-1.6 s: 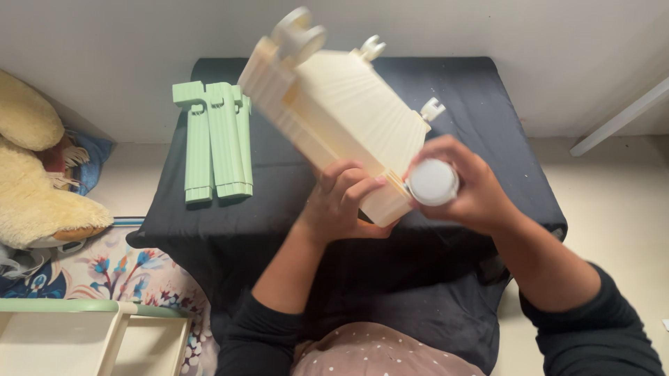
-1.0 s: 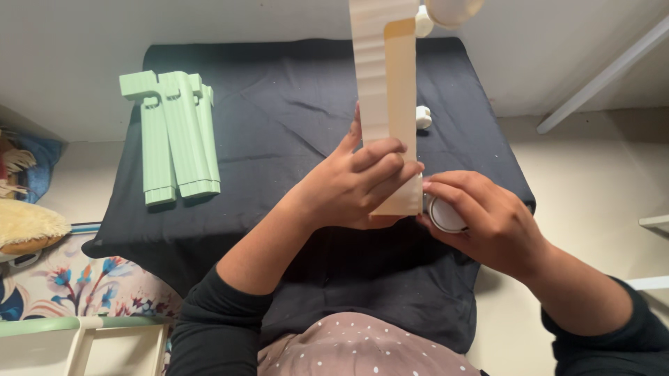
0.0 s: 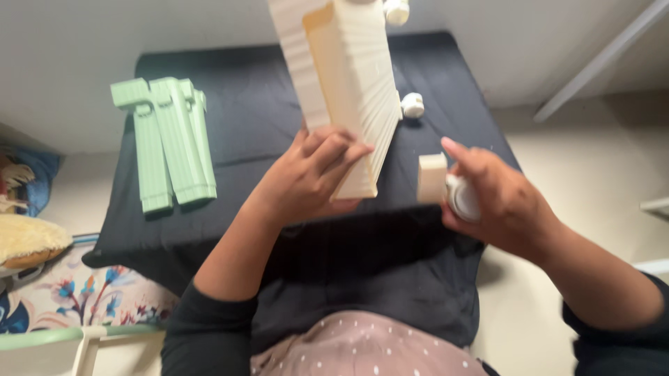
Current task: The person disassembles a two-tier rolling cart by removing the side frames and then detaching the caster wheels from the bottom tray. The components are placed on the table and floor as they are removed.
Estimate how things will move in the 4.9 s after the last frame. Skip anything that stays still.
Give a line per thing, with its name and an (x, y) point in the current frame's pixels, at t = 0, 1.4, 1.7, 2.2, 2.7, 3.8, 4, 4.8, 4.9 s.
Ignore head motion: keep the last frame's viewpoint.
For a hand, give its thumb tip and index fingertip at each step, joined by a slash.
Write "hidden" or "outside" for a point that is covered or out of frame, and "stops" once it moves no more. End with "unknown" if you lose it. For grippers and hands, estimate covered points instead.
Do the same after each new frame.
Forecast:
cream plastic tray: (343, 89) (297, 132) (301, 130) (329, 133) (331, 141) (358, 136) (350, 135) (382, 113) (384, 114)
white caster wheel: (452, 190) (466, 159) stops
white caster wheel: (253, 139) (253, 139) (253, 139) (253, 139) (253, 139) (290, 195) (286, 191) (392, 187) (399, 186)
left hand: (352, 200)/(366, 146) (318, 220)/(278, 203) (319, 219)/(279, 200) (340, 225)/(337, 205) (323, 235)/(325, 219) (311, 218)/(303, 201) (311, 214)/(294, 193) (396, 214)/(385, 176) (399, 229)/(388, 177)
right hand: (446, 203)/(449, 142) (458, 177)/(454, 153) (446, 178)/(456, 153) (346, 231)/(341, 206) (350, 229)/(345, 214) (318, 211)/(306, 186) (317, 207)/(304, 181) (396, 208)/(395, 172) (397, 208)/(397, 168)

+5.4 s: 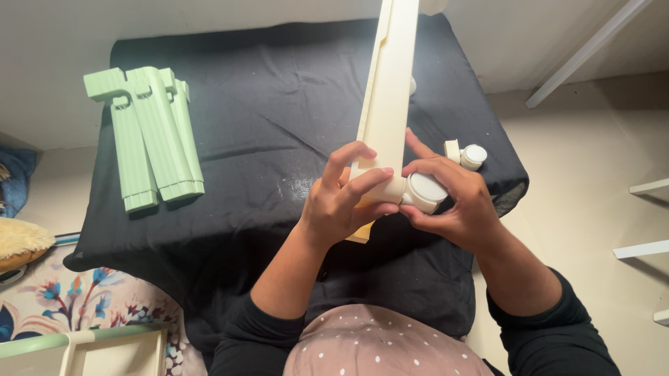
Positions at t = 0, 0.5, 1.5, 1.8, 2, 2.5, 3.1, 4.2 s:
cream plastic tray: (387, 110) (389, 110) (407, 110) (404, 108) (405, 104) (380, 103) (365, 101) (341, 111)
white caster wheel: (422, 192) (432, 191) (430, 206) (430, 205) (432, 206) (454, 183) (461, 157) (467, 161)
left hand: (403, 208)/(388, 169) (405, 210)/(401, 174) (399, 218)/(410, 176) (397, 220)/(407, 177) (399, 222)/(409, 177) (389, 208)/(366, 155) (370, 191)/(346, 155) (309, 211)/(278, 203)
right hand: (406, 210)/(407, 171) (416, 211)/(415, 177) (414, 221)/(405, 189) (412, 220)/(406, 194) (414, 222)/(406, 194) (447, 201)/(451, 184) (452, 176)/(461, 150) (406, 168)/(427, 137)

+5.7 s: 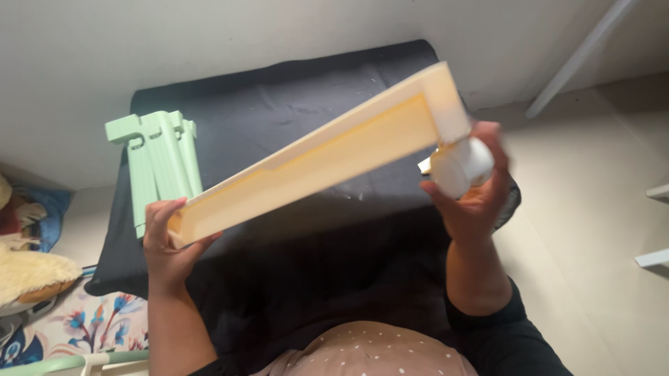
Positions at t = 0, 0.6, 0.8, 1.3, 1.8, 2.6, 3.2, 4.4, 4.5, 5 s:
cream plastic tray: (319, 155) (343, 134) (329, 133) (303, 136) (305, 136) (306, 139) (293, 128) (281, 122) (284, 110) (257, 118)
white caster wheel: (460, 167) (421, 186) (376, 204) (333, 213) (342, 210) (342, 209) (321, 211) (294, 204) (294, 208) (307, 201)
left hand: (221, 232)/(186, 199) (259, 176)/(221, 161) (304, 203)/(263, 168) (301, 155)/(299, 180) (312, 159)/(298, 188) (328, 151)/(314, 182) (303, 161)/(286, 155) (315, 150)/(276, 154) (310, 146)/(266, 149) (261, 158)/(261, 156)
right hand: (419, 189)/(491, 130) (390, 176)/(426, 164) (346, 198)/(375, 187) (321, 204)/(336, 187) (321, 215)/(347, 177) (317, 207)/(344, 159) (293, 213)/(319, 179) (271, 199)/(288, 158) (272, 204)/(284, 161) (295, 205)/(277, 173)

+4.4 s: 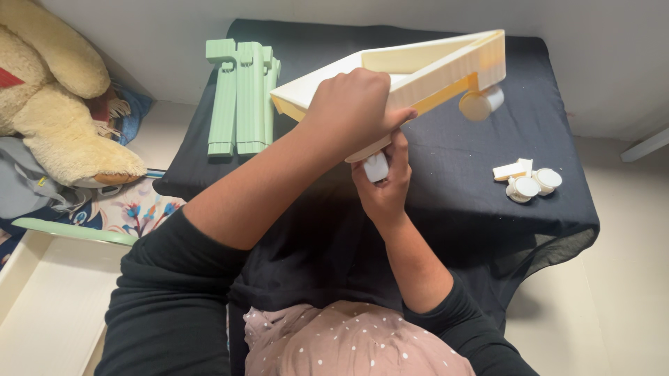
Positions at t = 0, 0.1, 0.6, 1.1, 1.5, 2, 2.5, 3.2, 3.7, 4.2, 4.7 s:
cream plastic tray: (392, 81) (403, 68) (371, 70) (359, 85) (359, 87) (343, 83) (355, 81) (373, 92) (392, 99) (396, 77) (413, 69)
white caster wheel: (374, 166) (376, 169) (393, 166) (403, 174) (404, 170) (528, 176) (530, 170) (490, 142) stops
white caster wheel: (481, 102) (481, 102) (481, 102) (481, 102) (481, 102) (481, 102) (481, 102) (481, 102) (408, 126) (394, 147) (403, 152)
left hand: (416, 118)/(374, 113) (416, 112)/(369, 104) (362, 111)/(358, 110) (333, 121)/(333, 120) (333, 133)/(336, 131) (323, 164)/(322, 160) (330, 171)/(328, 162) (344, 177)/(337, 169) (363, 181)/(354, 171) (386, 130)/(387, 112) (390, 116)/(394, 117)
right hand: (354, 154)/(386, 119) (356, 159)/(385, 119) (378, 167)/(378, 128) (392, 180)/(408, 151) (399, 180)/(412, 161) (539, 181)/(555, 171) (536, 166)/(556, 174) (498, 164)/(514, 161) (380, 156)/(401, 117) (387, 156)/(401, 120) (390, 166)/(409, 120)

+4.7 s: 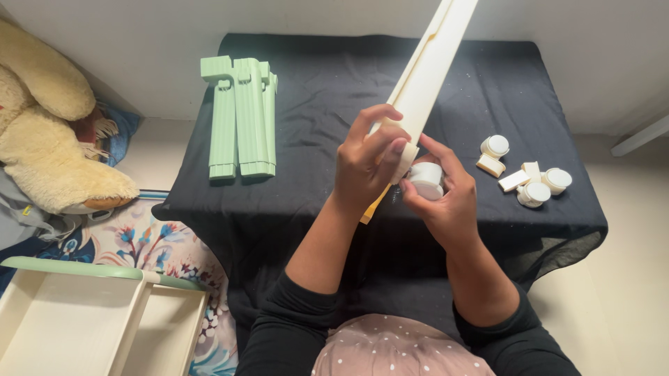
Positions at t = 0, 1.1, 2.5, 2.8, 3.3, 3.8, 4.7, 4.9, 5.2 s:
cream plastic tray: (423, 89) (408, 82) (435, 98) (449, 96) (468, 111) (417, 105) (404, 87) (404, 81) (410, 73)
white caster wheel: (423, 181) (417, 167) (530, 172) stops
left hand: (402, 137)/(405, 137) (356, 119)/(370, 120) (345, 127)/(350, 117) (395, 140)/(376, 125) (390, 216)/(394, 217) (343, 171)/(355, 176) (345, 141)/(373, 126) (344, 120)/(370, 106) (352, 117)/(375, 96)
right hand: (401, 184)/(418, 137) (432, 168)/(417, 149) (501, 181)/(535, 163) (478, 200)/(509, 182) (510, 196)/(513, 157) (417, 163)/(414, 138) (413, 156)/(411, 127) (414, 155)/(418, 125) (422, 148)/(435, 121)

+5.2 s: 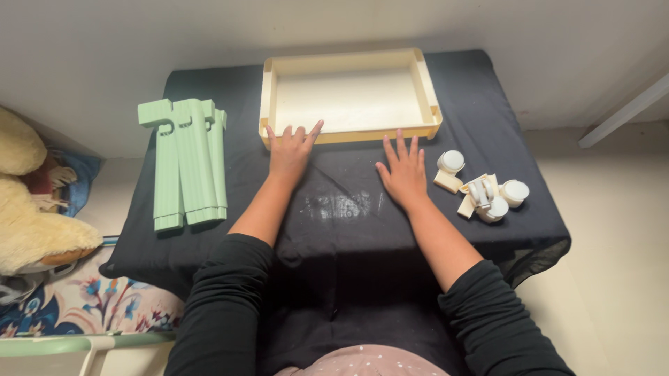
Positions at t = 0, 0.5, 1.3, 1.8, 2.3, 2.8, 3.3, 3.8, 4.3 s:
white caster wheel: (480, 191) (480, 191) (470, 187) (374, 155) (341, 172) (337, 177) (341, 176) stops
left hand: (302, 143)/(320, 120) (352, 247)/(351, 222) (410, 247)/(395, 238) (356, 171)/(345, 134) (326, 157)/(335, 151) (328, 144)/(330, 164) (334, 144)/(334, 163) stops
right hand: (377, 166)/(387, 137) (350, 225)/(351, 191) (455, 193)/(472, 167) (374, 168)/(379, 144) (338, 183)/(342, 164) (331, 186)/(336, 170) (337, 186)/(340, 177) (336, 181)/(344, 174) (339, 182)/(348, 173)

